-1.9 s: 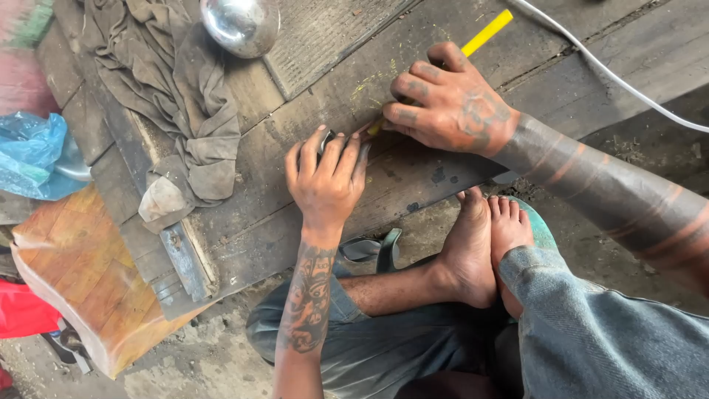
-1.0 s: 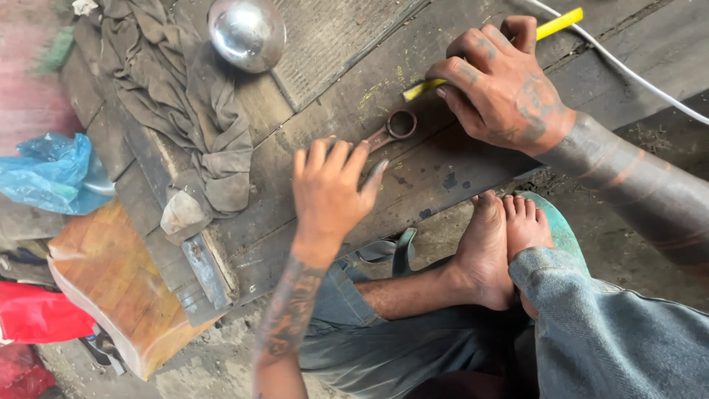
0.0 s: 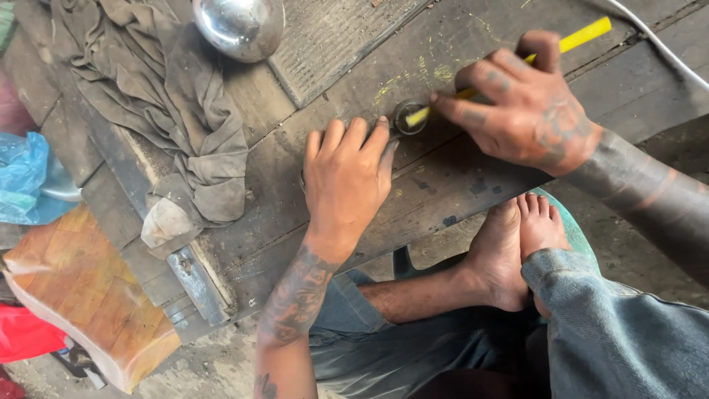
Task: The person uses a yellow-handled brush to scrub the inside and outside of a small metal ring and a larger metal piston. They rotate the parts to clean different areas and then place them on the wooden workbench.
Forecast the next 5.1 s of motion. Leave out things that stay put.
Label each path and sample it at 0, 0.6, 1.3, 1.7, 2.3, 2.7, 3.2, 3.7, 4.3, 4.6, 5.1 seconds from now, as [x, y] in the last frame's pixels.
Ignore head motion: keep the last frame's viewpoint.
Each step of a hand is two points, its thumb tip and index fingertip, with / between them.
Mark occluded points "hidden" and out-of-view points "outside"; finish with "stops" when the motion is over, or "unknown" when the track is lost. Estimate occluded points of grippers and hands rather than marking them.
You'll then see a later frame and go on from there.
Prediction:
yellow-handled brush: [507, 72] [533, 53] [526, 55] [519, 62] [517, 61] [515, 64] [523, 56] [527, 53] [519, 53] [525, 47] [517, 52]
right hand: [454, 95]/[434, 99] [464, 67]/[452, 74] [463, 70]/[446, 71] [469, 80]/[440, 81] [459, 82]/[442, 91] [464, 86]/[441, 91] [454, 73]/[450, 80] [471, 67]/[444, 70] [456, 78]/[443, 80] [462, 69]/[446, 72] [451, 76]/[443, 79]

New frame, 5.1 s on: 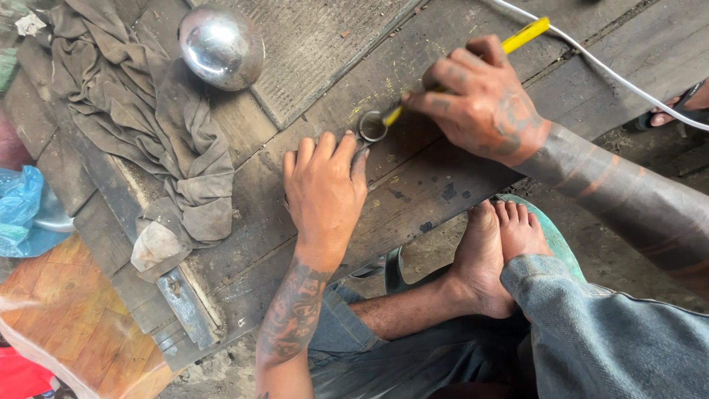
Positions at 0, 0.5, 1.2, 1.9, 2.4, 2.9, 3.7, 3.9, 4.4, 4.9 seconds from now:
left hand: [365, 154]/[352, 138] [365, 151]/[351, 142] [366, 152]/[353, 143] [369, 153]/[355, 151] stops
right hand: [411, 96]/[405, 98] [423, 92]/[401, 94] [434, 80]/[411, 86] [418, 108]/[404, 107] [416, 104]/[411, 107] [411, 94]/[415, 95] [412, 94]/[413, 93] [413, 100]/[417, 103] [410, 95]/[411, 96] [409, 112]/[411, 111]

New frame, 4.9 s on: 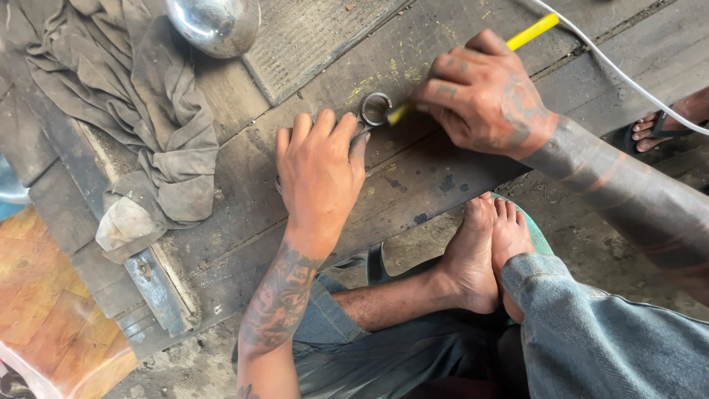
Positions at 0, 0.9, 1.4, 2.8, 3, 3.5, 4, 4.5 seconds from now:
yellow-handled brush: [473, 69] [446, 79] [463, 65] [459, 65] [454, 68] [475, 47] [479, 40] [480, 38]
left hand: [364, 137]/[350, 138] [361, 141]/[342, 139] [364, 137]/[343, 133] [363, 138]/[342, 136] [361, 139]/[341, 136] [362, 136]/[337, 136] [368, 136]/[349, 129] [344, 149]/[347, 147]
right hand: [413, 98]/[415, 97] [414, 92]/[388, 94] [420, 75]/[398, 82] [406, 81]/[393, 90] [411, 84]/[389, 92] [434, 58]/[429, 43] [450, 47]/[447, 34] [450, 47]/[448, 34]

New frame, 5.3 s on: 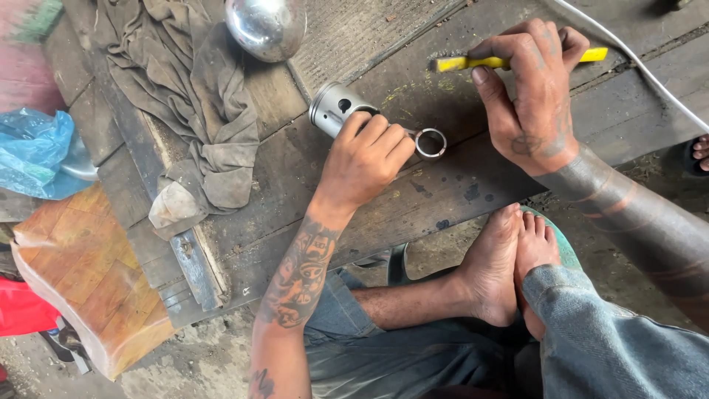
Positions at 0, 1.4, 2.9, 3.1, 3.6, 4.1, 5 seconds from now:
yellow-handled brush: [518, 60] [480, 102] [504, 76] [500, 75] [488, 90] [488, 96] [475, 93]
left hand: [401, 127]/[394, 153] [394, 150]/[392, 121] [324, 123]/[328, 76] [332, 121]/[338, 80] [331, 144]/[329, 101] [335, 149]/[319, 96] [318, 144]/[317, 99]
right hand: [479, 69]/[477, 53] [432, 131]/[433, 131] [487, 98]/[466, 87] [482, 94]/[461, 83] [431, 134]/[423, 87] [431, 139]/[425, 113] [438, 110]/[414, 109]

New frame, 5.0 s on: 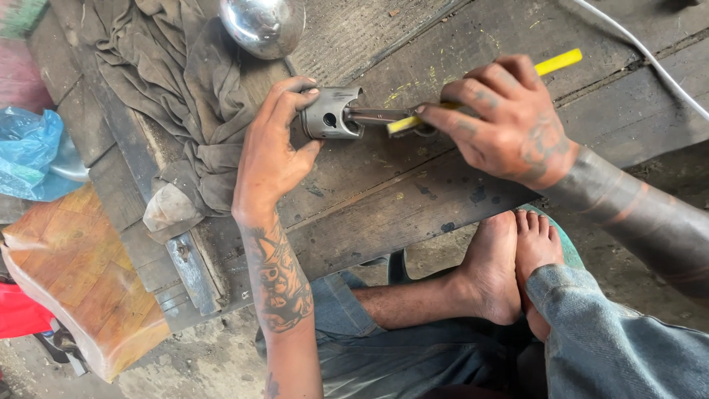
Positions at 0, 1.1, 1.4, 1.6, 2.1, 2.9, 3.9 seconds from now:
yellow-handled brush: [484, 92] [415, 63] [419, 66] [421, 66] [429, 58] [451, 51] [446, 58]
right hand: [445, 110]/[420, 108] [368, 90]/[367, 97] [372, 95]/[369, 102] [366, 99]/[369, 103] [370, 89]/[374, 92] [412, 69]/[385, 66] [406, 78]/[377, 72]

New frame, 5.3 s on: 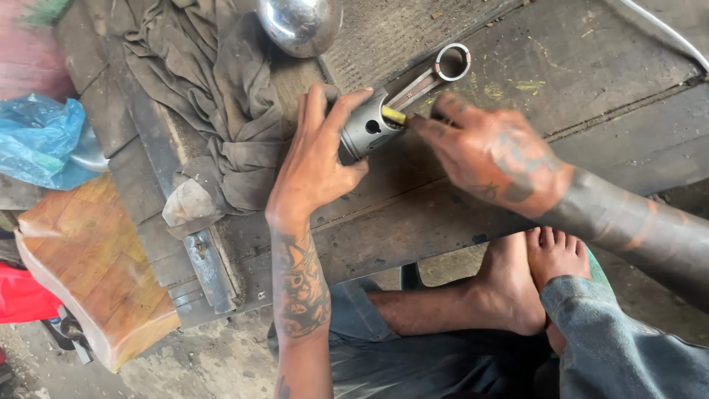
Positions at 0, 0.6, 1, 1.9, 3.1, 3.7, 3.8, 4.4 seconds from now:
yellow-handled brush: [465, 142] [479, 126] [482, 80] [483, 61] [547, 79] [589, 48] [616, 33] [606, 25]
metal piston with connecting rod: [395, 107] [395, 116] [391, 118] [391, 119] [397, 114] [397, 117] [397, 116] [421, 116]
left hand: [366, 165]/[371, 93] [360, 165]/[370, 101] [358, 163]/[372, 100] [364, 162]/[376, 100] [366, 164]/[375, 100] [369, 164]/[378, 101] [368, 163]/[378, 101] [382, 167]/[409, 117]
right hand: [432, 135]/[411, 111] [442, 124]/[421, 113] [434, 100]/[407, 102] [449, 85]/[432, 93] [503, 82]/[494, 58] [524, 68]/[512, 63] [549, 52]/[534, 44] [563, 45]/[550, 26]

